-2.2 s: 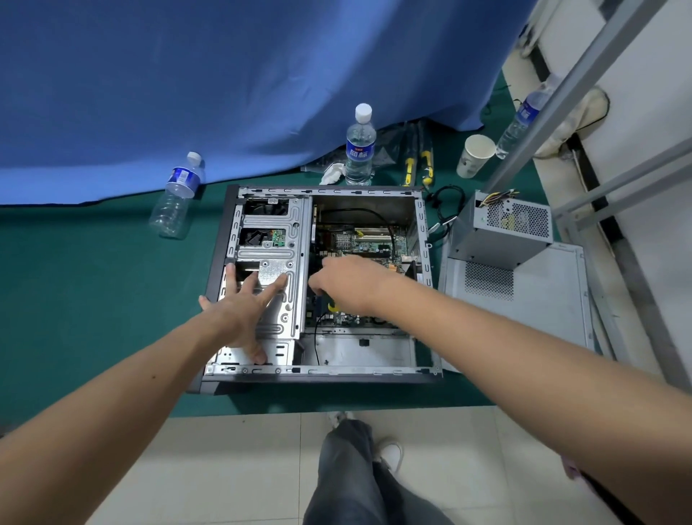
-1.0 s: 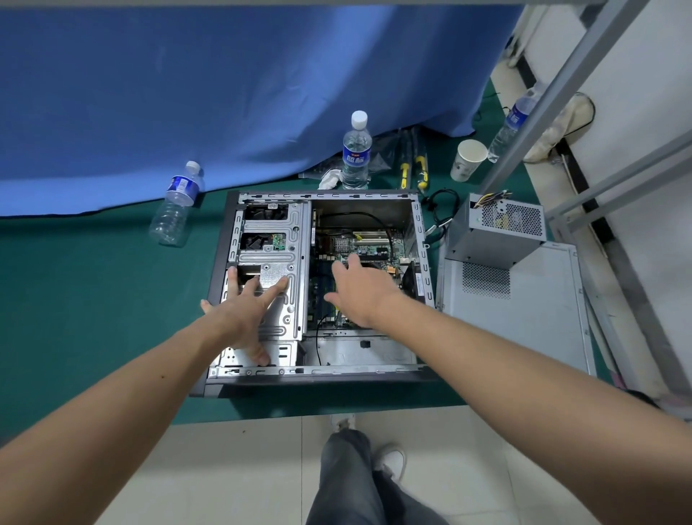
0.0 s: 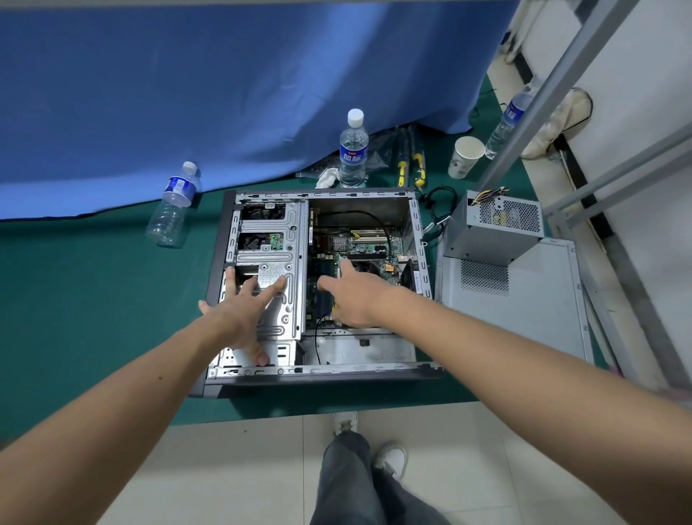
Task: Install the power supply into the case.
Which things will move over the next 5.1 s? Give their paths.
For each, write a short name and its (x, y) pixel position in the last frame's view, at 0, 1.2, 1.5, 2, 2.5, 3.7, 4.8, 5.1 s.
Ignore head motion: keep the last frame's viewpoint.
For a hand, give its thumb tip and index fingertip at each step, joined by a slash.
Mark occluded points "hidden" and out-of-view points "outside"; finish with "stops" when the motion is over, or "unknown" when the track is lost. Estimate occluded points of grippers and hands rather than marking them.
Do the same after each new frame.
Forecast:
yellow and green screwdriver: hidden hidden hidden (336, 303) hidden (332, 305) (367, 287) (377, 283)
right hand: (341, 304)/(323, 292) (348, 295)/(339, 296) (328, 301)/(330, 279) (341, 300)/(330, 280) (322, 302)/(320, 283) (344, 293)/(340, 291) (321, 298)/(328, 288) (383, 264)/(387, 267)

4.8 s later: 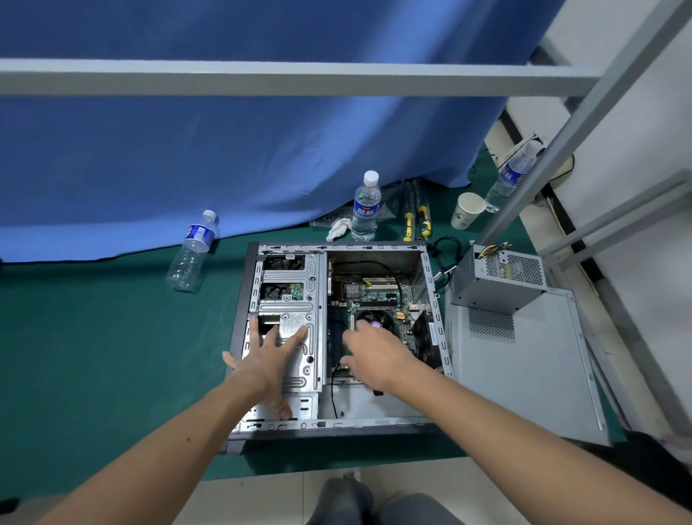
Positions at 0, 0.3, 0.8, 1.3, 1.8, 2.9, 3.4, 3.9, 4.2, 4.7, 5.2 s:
yellow and green screwdriver: (389, 340) (399, 336) (475, 323) (461, 330) (443, 331) (448, 322) (466, 312) (448, 295) (416, 298) (418, 291) (432, 318)
small metal screw: hidden hidden hidden hidden hidden hidden hidden hidden hidden (397, 304) (365, 290)
left hand: (285, 410)/(302, 324) (281, 405)/(302, 322) (321, 367)/(314, 297) (318, 348)/(306, 270) (316, 347)/(305, 271) (317, 343)/(308, 266) (316, 345)/(306, 269) (318, 324)/(341, 283) (391, 316)/(395, 308) (393, 308)/(397, 303) (365, 297)/(362, 287)
right hand: (345, 350)/(350, 339) (405, 318)/(408, 321) (471, 349)/(461, 333) (452, 345)/(455, 350) (451, 343)/(442, 343) (436, 332)/(437, 330) (450, 323)/(450, 322) (427, 303)/(426, 312) (393, 308)/(394, 315) (398, 303)/(402, 314) (430, 324)/(445, 331)

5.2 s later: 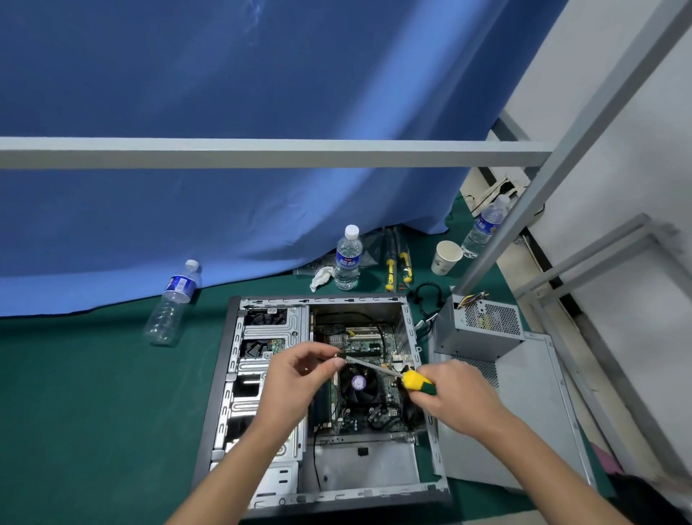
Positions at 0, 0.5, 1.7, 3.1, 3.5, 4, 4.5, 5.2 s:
yellow and green screwdriver: (412, 380) (414, 380) (415, 339) (367, 319) (366, 317) (361, 318) (351, 320) (339, 313)
small metal screw: (343, 356) (338, 364) (359, 369) (334, 350) (335, 351) hidden hidden hidden
left hand: (343, 364)/(340, 353) (337, 371)/(337, 364) (357, 377)/(358, 373) (326, 356)/(333, 354) (327, 356)/(334, 353) (327, 360)/(330, 355) (328, 356)/(327, 351) (330, 355)/(325, 350)
right hand: (409, 386)/(425, 393) (413, 388)/(431, 394) (424, 323)/(427, 326) (364, 315)/(362, 313) (364, 313)/(362, 311) (358, 315)/(356, 312) (346, 321)/(344, 314) (334, 318)/(327, 308)

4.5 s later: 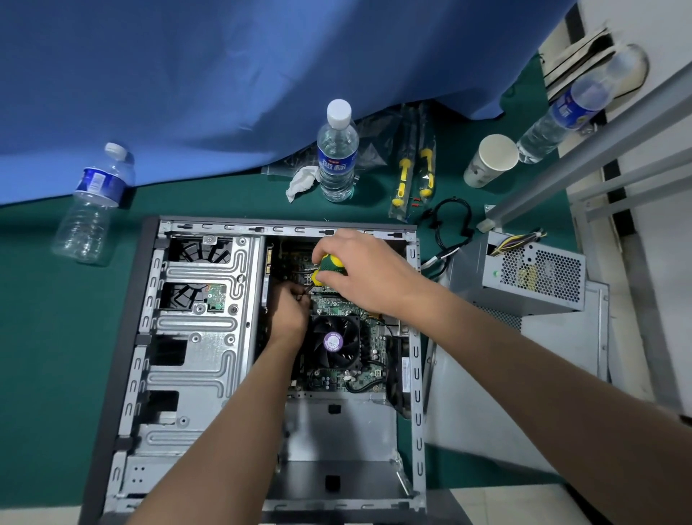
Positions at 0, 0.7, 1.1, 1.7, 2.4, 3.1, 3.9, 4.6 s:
yellow and green screwdriver: (323, 271) (306, 258) (304, 261) (303, 275) (294, 282) hidden hidden hidden
left hand: (301, 297)/(299, 291) (304, 296)/(299, 288) (302, 295)/(296, 296) (299, 317)/(291, 298) (244, 325)/(236, 284) (240, 333)/(238, 288) stops
right hand: (315, 273)/(313, 260) (296, 266)/(288, 248) (295, 274)/(285, 257) (292, 248)/(302, 245) (307, 266)/(286, 245) (290, 262)/(298, 257) (296, 273)/(282, 272) (283, 283)/(286, 283)

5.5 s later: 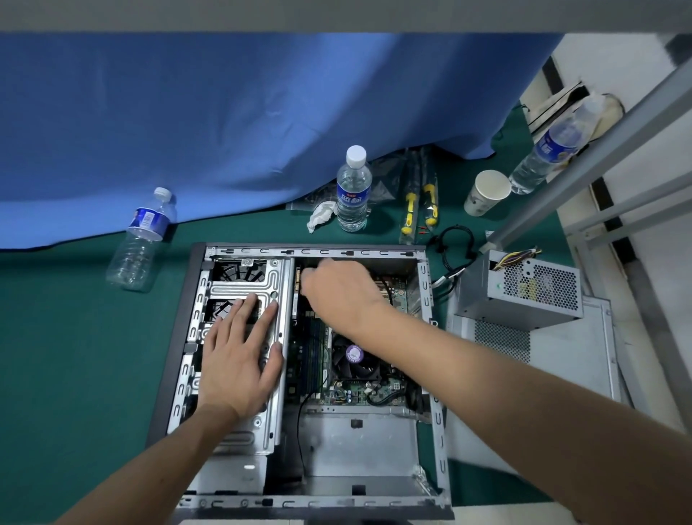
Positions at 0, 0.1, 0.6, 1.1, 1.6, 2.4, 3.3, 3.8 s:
right hand: (319, 282)/(318, 284) (315, 281)/(323, 284) (319, 280)/(324, 281) (314, 283)/(323, 278) (313, 288)/(326, 281) (324, 290)/(313, 270) (306, 272)/(336, 280) (315, 292)/(325, 279)

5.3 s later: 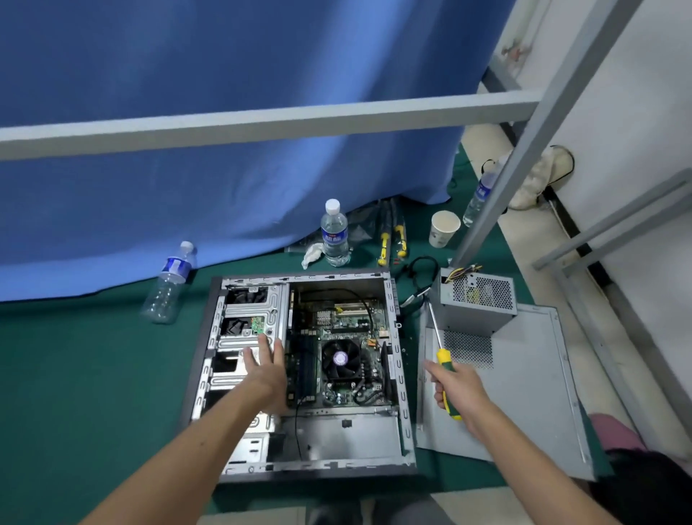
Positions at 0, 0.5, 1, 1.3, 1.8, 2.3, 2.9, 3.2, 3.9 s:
yellow and green screwdriver: (444, 359) (431, 360) (417, 355) (421, 358) (436, 340) (370, 347) (362, 344) (353, 334) (369, 361)
small metal screw: hidden hidden hidden hidden hidden hidden hidden (335, 346) (285, 334)
left hand: (275, 401)/(274, 353) (286, 404)/(266, 353) (280, 393)/(265, 346) (285, 402)/(263, 347) (292, 403)/(275, 350) (352, 370)/(358, 349) (341, 361)/(347, 356) (331, 354)/(336, 347) (286, 341)/(283, 336)
right hand: (426, 369)/(433, 379) (420, 378)/(422, 381) (412, 364)/(413, 370) (412, 369)/(412, 373) (422, 350)/(423, 359) (354, 356)/(357, 367) (343, 352)/(346, 367) (335, 347)/(336, 355) (359, 365)/(382, 378)

